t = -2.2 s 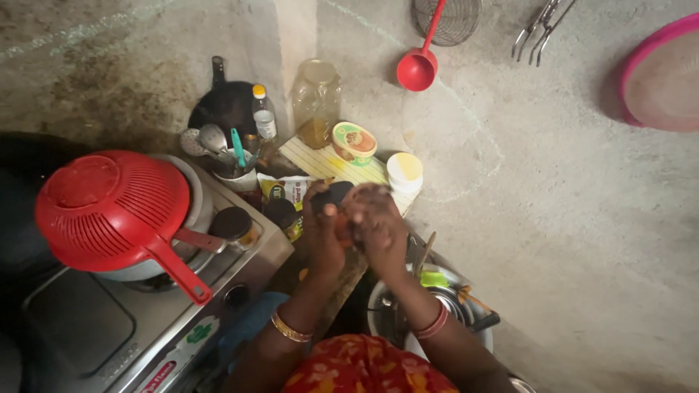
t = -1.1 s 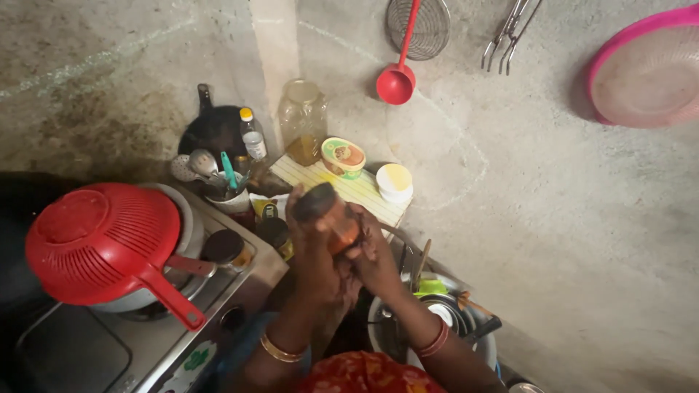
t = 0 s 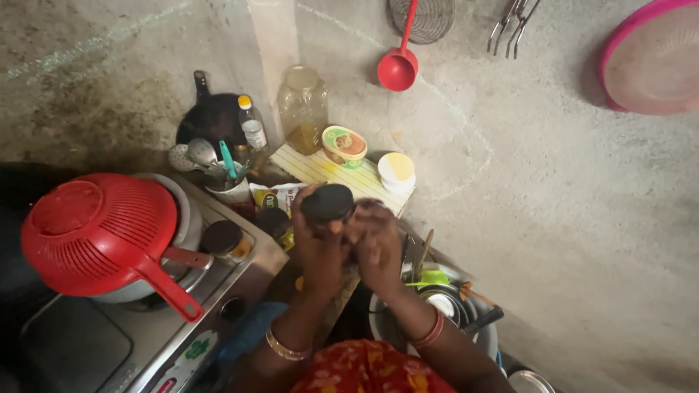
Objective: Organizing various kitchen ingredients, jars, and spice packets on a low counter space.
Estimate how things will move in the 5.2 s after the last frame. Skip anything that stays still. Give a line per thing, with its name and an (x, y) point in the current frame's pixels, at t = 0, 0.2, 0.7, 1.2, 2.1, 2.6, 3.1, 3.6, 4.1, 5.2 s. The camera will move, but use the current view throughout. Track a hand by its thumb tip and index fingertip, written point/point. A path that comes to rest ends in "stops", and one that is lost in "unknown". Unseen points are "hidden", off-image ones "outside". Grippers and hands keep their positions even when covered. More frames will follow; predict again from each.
black-lidded jar of red spice: (331, 216) (338, 222) (351, 222) (362, 217) (332, 221) (332, 218) (339, 243) (342, 251) (333, 243) (340, 251)
brownish-pink cloth: (362, 224) (368, 224) (383, 229) (373, 253) (371, 236) (352, 269) (400, 224) (371, 267) (355, 261) (355, 250)
left hand: (339, 223)/(312, 190) (328, 221)/(321, 189) (358, 234)/(335, 189) (361, 253)/(353, 196) (356, 242)/(353, 226) (357, 235)/(337, 204) (358, 262)/(328, 209) (365, 279)/(346, 227) (352, 264)/(336, 218) (360, 274)/(344, 223)
right hand: (359, 233)/(355, 218) (368, 211)/(360, 201) (365, 249)/(365, 207) (370, 244)/(376, 204) (356, 245)/(369, 221) (370, 215)/(344, 219) (413, 208)/(386, 201) (369, 273)/(352, 263) (359, 260)/(341, 250) (359, 251)/(350, 245)

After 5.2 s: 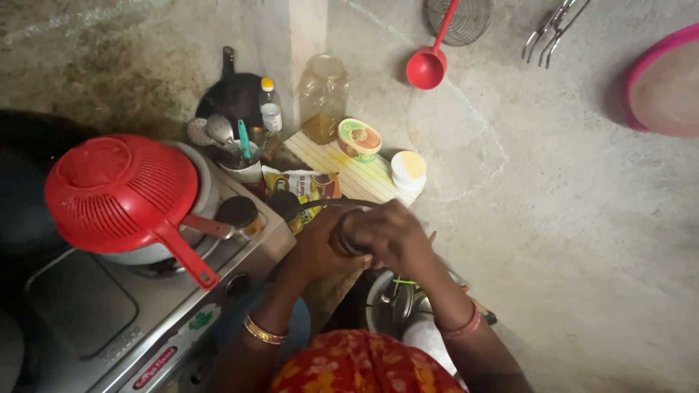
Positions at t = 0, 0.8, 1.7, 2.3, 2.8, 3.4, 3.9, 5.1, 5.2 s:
black-lidded jar of red spice: (349, 235) (356, 240) (345, 215) (359, 188) (363, 183) (354, 189) (364, 211) (372, 197) (366, 204)
brownish-pink cloth: (366, 235) (376, 245) (366, 237) (357, 246) (355, 260) (358, 247) (383, 253) (372, 255) (374, 254)
left hand: (367, 260)/(356, 208) (364, 269)/(357, 211) (354, 226)/(344, 196) (347, 185)/(344, 153) (369, 205)/(343, 146) (338, 194)/(342, 167) (373, 202)/(378, 183) (355, 210)/(357, 145) (350, 210)/(348, 158)
right hand: (370, 236)/(362, 229) (371, 240)/(358, 229) (377, 209)/(371, 199) (362, 213)/(372, 184) (373, 208)/(376, 182) (360, 216)/(373, 189) (384, 222)/(372, 194) (394, 221)/(379, 188) (380, 224)/(378, 190)

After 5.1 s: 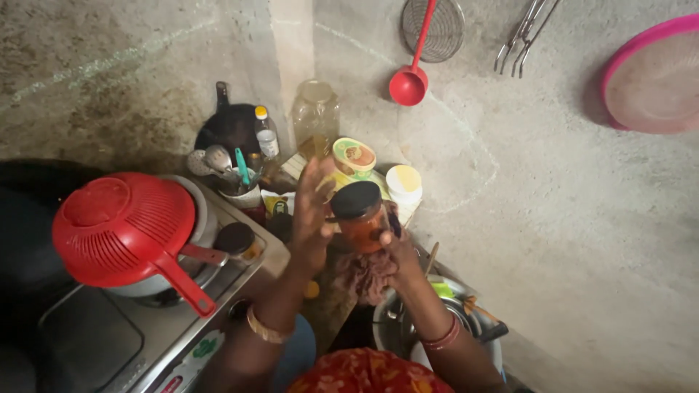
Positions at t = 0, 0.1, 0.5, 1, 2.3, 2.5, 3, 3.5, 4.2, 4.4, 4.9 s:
black-lidded jar of red spice: (362, 216) (354, 223) (354, 234) (346, 221) (335, 155) (337, 149) (339, 148) (348, 143) stops
black-lidded jar of yellow spice: (239, 242) (239, 242) (239, 242) (239, 242) (239, 242) (239, 242) (239, 242) (239, 242) (373, 191) (372, 193) (345, 198)
brownish-pink cloth: (366, 273) (368, 272) (358, 290) (356, 270) (366, 226) (365, 211) (366, 202) (294, 157) (317, 196) (355, 207) (346, 222)
left hand: (335, 231)/(335, 169) (332, 231)/(329, 182) (352, 236)/(360, 214) (325, 241)/(317, 192) (350, 164)/(333, 149) (353, 154)/(336, 142) (351, 156)/(338, 149) (280, 141)/(286, 134) (285, 177)/(293, 170) (319, 184)/(333, 176) (328, 211)/(341, 201)
right hand: (383, 238)/(368, 207) (370, 242)/(368, 209) (374, 237)/(356, 218) (356, 250)/(358, 216) (383, 184)/(384, 180) (377, 186)/(380, 182) (386, 160)/(375, 165) (329, 211)/(323, 203) (366, 208)/(379, 185) (365, 219)/(375, 191) (350, 228)/(362, 189)

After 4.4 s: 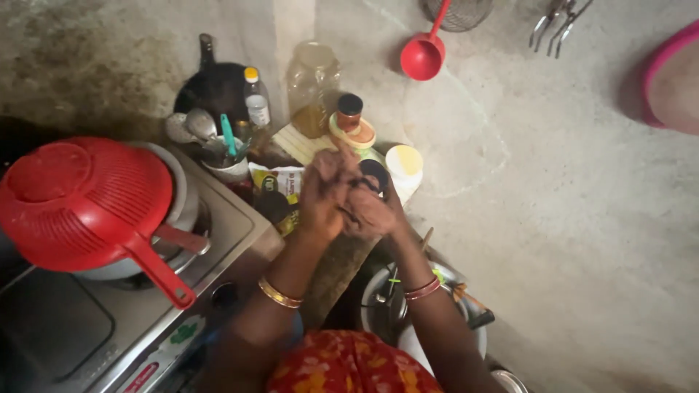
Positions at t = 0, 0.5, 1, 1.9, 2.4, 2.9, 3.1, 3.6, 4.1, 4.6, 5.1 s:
black-lidded jar of yellow spice: (372, 178) (344, 184) (314, 207) (328, 258) (337, 291) (329, 293) (327, 282) (334, 284) (319, 272) (325, 289) (325, 305)
brownish-pink cloth: (352, 191) (340, 205) (347, 218) (342, 248) (360, 285) (356, 257) (356, 274) (356, 278) (349, 262) (360, 265) (361, 266)
left hand: (314, 164)/(330, 155) (322, 192)/(336, 181) (319, 233)/(313, 180) (356, 274)/(343, 229) (354, 279)/(351, 230) (358, 280)/(347, 225) (352, 261)/(336, 217) (355, 267)/(342, 221) (319, 236)/(318, 203) (311, 246)/(328, 207) (326, 245)/(320, 219)
right hand: (360, 201)/(372, 171) (345, 211)/(360, 169) (344, 227)/(355, 178) (351, 265)/(341, 247) (351, 294)/(339, 291) (356, 275)/(346, 253) (356, 278)/(345, 267) (348, 279)/(342, 265) (352, 250)/(351, 239) (362, 247)/(361, 227) (366, 241)/(365, 224)

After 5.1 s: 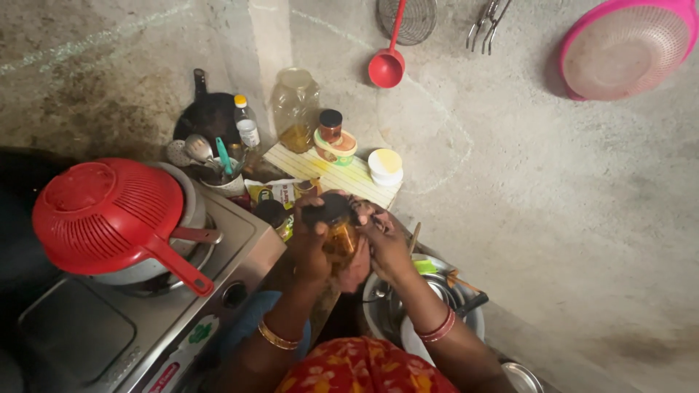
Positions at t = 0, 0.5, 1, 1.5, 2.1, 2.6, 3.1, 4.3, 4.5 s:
black-lidded jar of yellow spice: (333, 228) (336, 218) (336, 209) (335, 205) (335, 227) (335, 240) (343, 245) (323, 206) (330, 219)
brownish-pink cloth: (359, 246) (363, 241) (357, 232) (353, 245) (353, 229) (372, 253) (357, 232) (342, 223) (345, 221)
left hand: (326, 218)/(319, 200) (319, 209)/(321, 186) (328, 210)/(318, 178) (341, 214)/(315, 177) (358, 250)/(336, 199) (356, 262)/(336, 213) (356, 262)/(344, 215) (338, 217)/(321, 183) (344, 226)/(328, 190)
right hand: (362, 222)/(358, 208) (358, 219)/(356, 208) (358, 225)/(358, 209) (365, 208)/(359, 204) (366, 225)/(357, 231) (354, 262)/(347, 249) (352, 242)/(346, 235) (340, 232)/(324, 214) (344, 233)/(324, 212)

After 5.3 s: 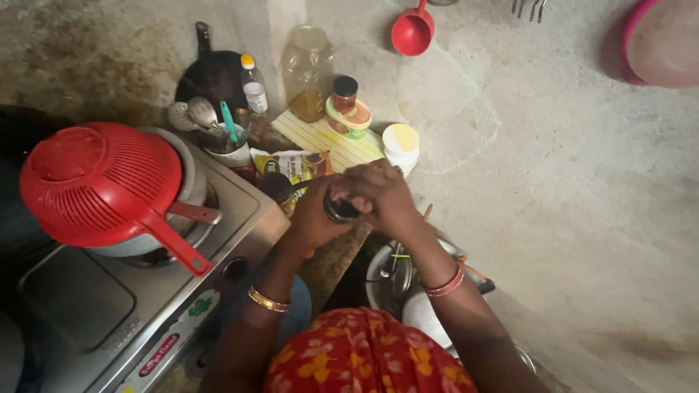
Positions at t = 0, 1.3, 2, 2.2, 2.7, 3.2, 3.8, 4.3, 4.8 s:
black-lidded jar of yellow spice: (341, 204) (334, 200) (355, 170) (366, 131) (356, 104) stops
brownish-pink cloth: (358, 192) (359, 227) (357, 207) (358, 184) (359, 157) (345, 170) (306, 121) (295, 160) (357, 205)
small bottle with orange cap: (309, 252) (309, 252) (309, 252) (309, 252) (309, 252) (309, 252) (309, 252) (337, 211) (340, 151)
left hand: (353, 221)/(335, 177) (313, 195)/(326, 167) (347, 169)/(343, 146) (351, 118)/(357, 108) (351, 123)/(347, 89) (352, 119)/(352, 92) (305, 118)/(303, 113) (268, 140)/(285, 153) (342, 155)/(348, 148)
right hand: (353, 209)/(342, 193) (361, 202)/(355, 187) (342, 203)/(361, 163) (352, 158)/(365, 133) (354, 125)/(376, 116) (350, 148)/(351, 141) (342, 142)/(337, 135) (332, 223)/(332, 196) (355, 182)/(375, 136)

